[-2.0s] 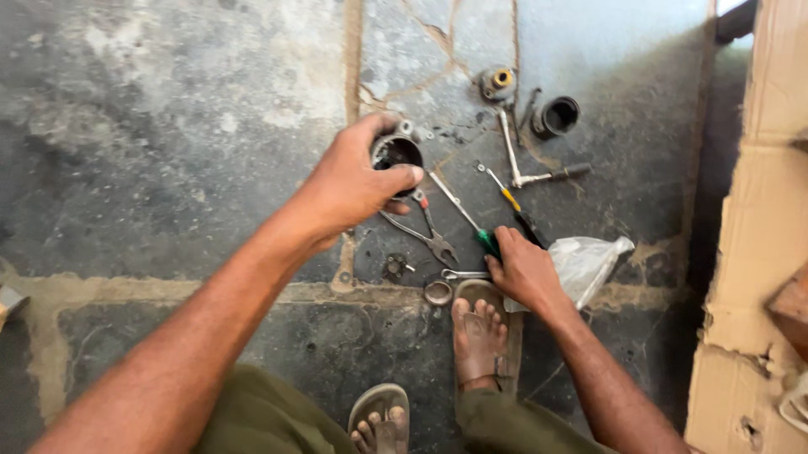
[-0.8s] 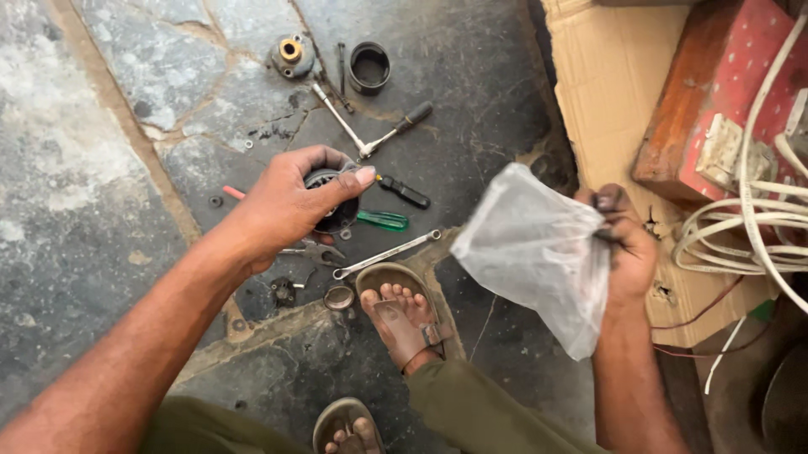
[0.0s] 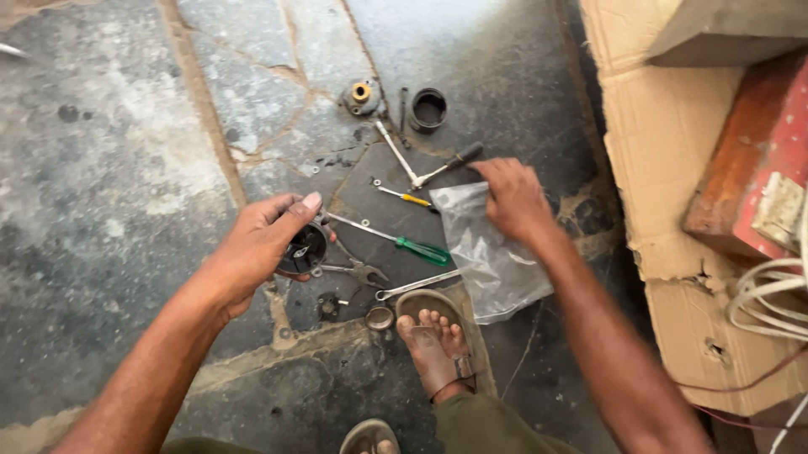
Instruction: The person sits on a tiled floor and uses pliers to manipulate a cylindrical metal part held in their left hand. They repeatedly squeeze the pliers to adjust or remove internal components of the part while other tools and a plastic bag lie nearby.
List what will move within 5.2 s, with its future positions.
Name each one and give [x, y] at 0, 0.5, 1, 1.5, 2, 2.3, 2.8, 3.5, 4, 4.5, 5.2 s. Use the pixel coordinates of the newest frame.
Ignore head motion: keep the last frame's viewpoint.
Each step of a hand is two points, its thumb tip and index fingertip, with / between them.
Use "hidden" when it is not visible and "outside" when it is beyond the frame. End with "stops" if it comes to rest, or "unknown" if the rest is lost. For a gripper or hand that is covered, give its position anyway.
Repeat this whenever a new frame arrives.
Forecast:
round metal motor housing: [300, 247] [161, 265] [179, 277] [229, 255] [221, 246] [229, 241] [301, 213] [317, 211] [324, 219] [325, 211] [318, 203]
pliers with one red handle: [351, 264] [351, 264] [351, 264] [351, 264] [351, 264] [354, 248] [415, 243] [359, 231] [363, 224] [361, 221] [358, 215]
clear plastic bag: [492, 252] [465, 264] [465, 264] [464, 264] [436, 265] stops
silver ring spanner: hidden [362, 165] [375, 192] [379, 212] stops
left hand: [316, 197]/[327, 226] [165, 212]/[184, 240] [177, 221]/[200, 250] [234, 201]/[250, 231] [242, 251]/[238, 216] [258, 256]/[237, 203] [246, 186]/[287, 184] [275, 200]/[301, 184] [291, 216]/[309, 192] [289, 207]/[307, 181] [279, 200]/[297, 174]
right hand: [484, 187]/[471, 159] [381, 193]/[394, 163] [383, 191]/[392, 177] [457, 270]/[462, 258] [361, 278]/[359, 250] [364, 269]/[367, 249] [421, 230]/[408, 217] [398, 272]/[384, 242] [425, 246]/[395, 214] [423, 242]/[389, 200] [418, 219]/[403, 194]

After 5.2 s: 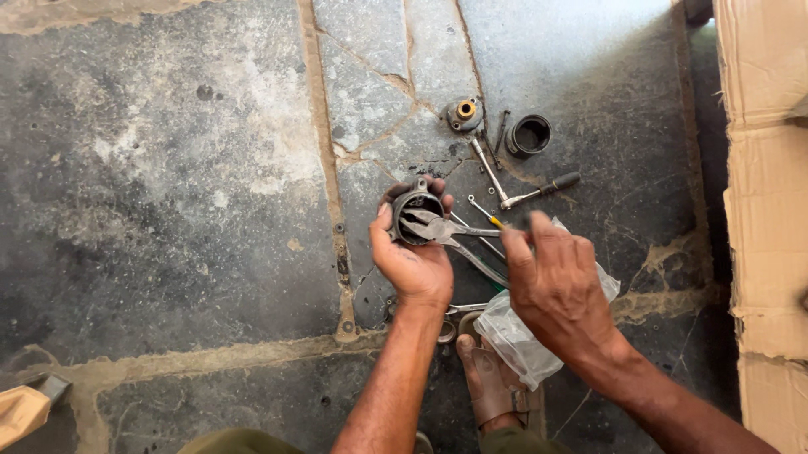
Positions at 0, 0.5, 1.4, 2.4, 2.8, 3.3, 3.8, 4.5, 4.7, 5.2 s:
round metal motor housing: [418, 217] [413, 222] [428, 205] [419, 218] [422, 215] [424, 211] [362, 222] [330, 222] [360, 214] [424, 232]
pliers with one red handle: [461, 236] [461, 237] [482, 223] [469, 245] [475, 247] [511, 260] [519, 252] [510, 260] [541, 261] [533, 272]
left hand: [383, 209]/[404, 187] [378, 214]/[398, 192] [395, 197]/[412, 162] [374, 187]/[406, 190] [383, 182]/[413, 189] [395, 180]/[423, 177] [380, 226]/[359, 201] [299, 201]/[318, 193] [315, 173]/[350, 181] [371, 169]/[434, 193]
right hand: [519, 250]/[510, 223] [523, 236]/[503, 213] [547, 232]/[511, 185] [528, 268]/[500, 224] [493, 308]/[479, 289] [516, 322]/[510, 315] [512, 298]/[494, 288] [499, 299]/[498, 274] [537, 289]/[517, 254] [582, 285]/[551, 240]

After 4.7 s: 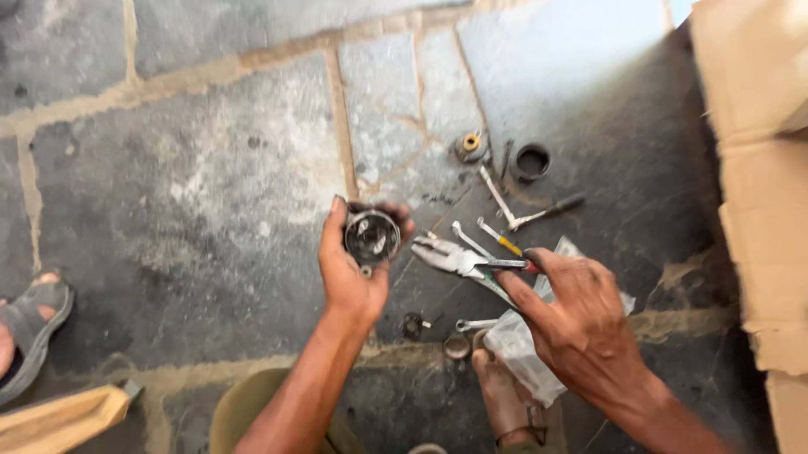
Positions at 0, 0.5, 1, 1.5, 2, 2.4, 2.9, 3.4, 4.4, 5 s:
round metal motor housing: [371, 237] [412, 249] [341, 211] [313, 207] [316, 204] [325, 209] [348, 228] [331, 209] [345, 225] [371, 243]
pliers with one red handle: [477, 265] [480, 261] [395, 210] [368, 209] [367, 212] [381, 213] [391, 226] [370, 224] [383, 228] [401, 240]
left hand: [333, 204]/[362, 210] [368, 200]/[419, 217] [296, 174]/[344, 182] [256, 171]/[311, 177] [256, 171]/[312, 175] [240, 173]/[328, 178] [282, 171]/[357, 200] [249, 186]/[322, 181] [264, 174]/[350, 193] [325, 173]/[385, 215]
right hand: [527, 300]/[505, 269] [553, 293]/[521, 253] [476, 226]/[426, 192] [441, 230]/[386, 198] [427, 191]/[406, 164] [439, 182]/[424, 166] [443, 192]/[430, 176] [430, 211]/[373, 180] [431, 191]/[408, 184] [441, 206]/[415, 193]

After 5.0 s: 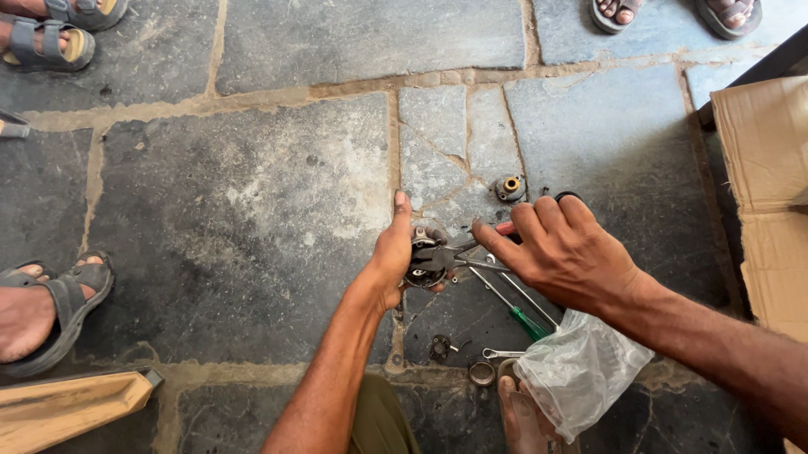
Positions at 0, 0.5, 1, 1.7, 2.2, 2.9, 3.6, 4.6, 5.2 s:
round metal motor housing: [425, 261] [422, 239] [421, 232] [414, 232] [403, 231] [407, 234] [431, 268] [414, 234] [407, 236]
pliers with one red handle: [465, 257] [465, 245] [465, 244] [460, 249] [448, 247] [454, 243] [470, 259] [464, 255] [455, 249]
left hand: [395, 194]/[439, 238] [363, 190]/[428, 210] [355, 196]/[418, 207] [351, 201]/[402, 204] [341, 202]/[389, 205] [349, 197]/[397, 208] [415, 205]/[447, 240] [353, 205]/[402, 209] [344, 206]/[396, 211]
right hand: [505, 231]/[482, 218] [522, 229]/[475, 203] [535, 247]/[486, 203] [528, 259]/[480, 218] [507, 237]/[466, 204] [511, 213]/[502, 206] [510, 221]/[511, 216] [534, 268]/[485, 212] [520, 282]/[488, 269]

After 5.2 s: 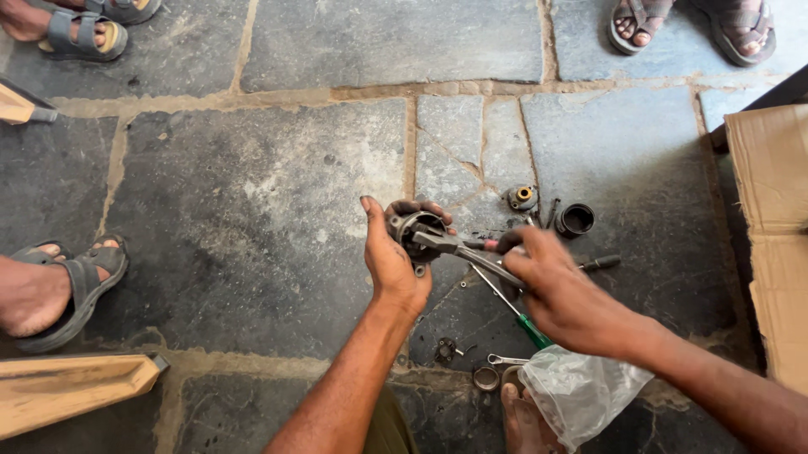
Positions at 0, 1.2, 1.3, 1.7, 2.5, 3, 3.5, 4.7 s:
pliers with one red handle: [467, 251] [475, 250] [475, 250] [476, 248] [469, 250] [461, 253] [470, 257] [488, 262]
left hand: [362, 202]/[412, 210] [375, 194]/[415, 207] [378, 196]/[416, 208] [379, 194]/[418, 206] [373, 195]/[409, 206] [366, 198]/[404, 207] [375, 195]/[420, 214] [388, 199]/[433, 220]
right hand: [529, 287]/[499, 273] [529, 261]/[508, 231] [533, 260]/[510, 230] [535, 254]/[531, 220] [543, 259]/[529, 224] [522, 254]/[506, 239] [524, 244]/[500, 224] [583, 277]/[514, 228]

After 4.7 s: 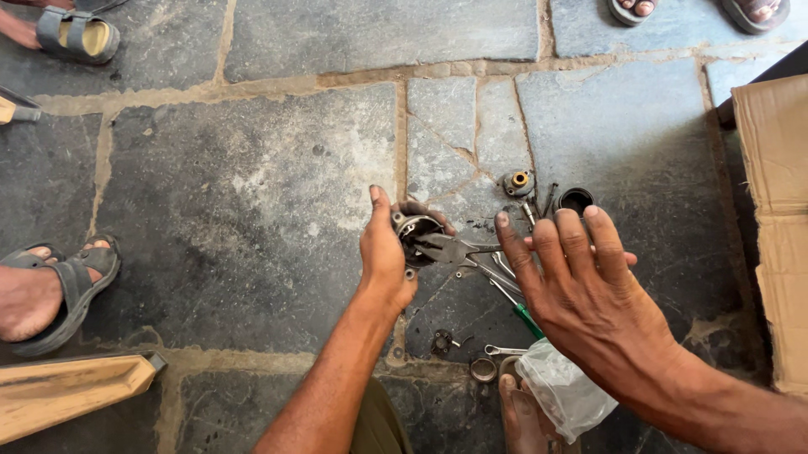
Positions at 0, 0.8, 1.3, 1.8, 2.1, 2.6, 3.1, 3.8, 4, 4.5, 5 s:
round metal motor housing: [420, 240] [419, 236] [422, 238] [415, 233] [417, 237] [420, 240] [419, 236] [413, 237] [416, 241] [430, 279] [432, 255]
pliers with one red handle: [477, 255] [471, 249] [467, 254] [461, 251] [462, 255] [469, 260] [463, 256] [458, 255] [463, 257] [473, 273] [474, 267]
left hand: [373, 191]/[421, 211] [367, 190]/[415, 206] [369, 190]/[417, 207] [357, 190]/[408, 205] [360, 192]/[411, 208] [361, 194]/[415, 210] [358, 195]/[411, 209] [351, 195]/[405, 210] [357, 193]/[412, 211] [419, 209]/[450, 254] [393, 194]/[439, 224]
right hand: [577, 268]/[503, 218] [543, 270]/[531, 234] [549, 267]/[531, 234] [529, 263]/[544, 255] [541, 249]/[527, 225] [543, 263]/[549, 243] [556, 272]/[551, 243] [528, 245]/[506, 218] [529, 244]/[514, 224] [529, 246]/[517, 229] [547, 270]/[502, 223]

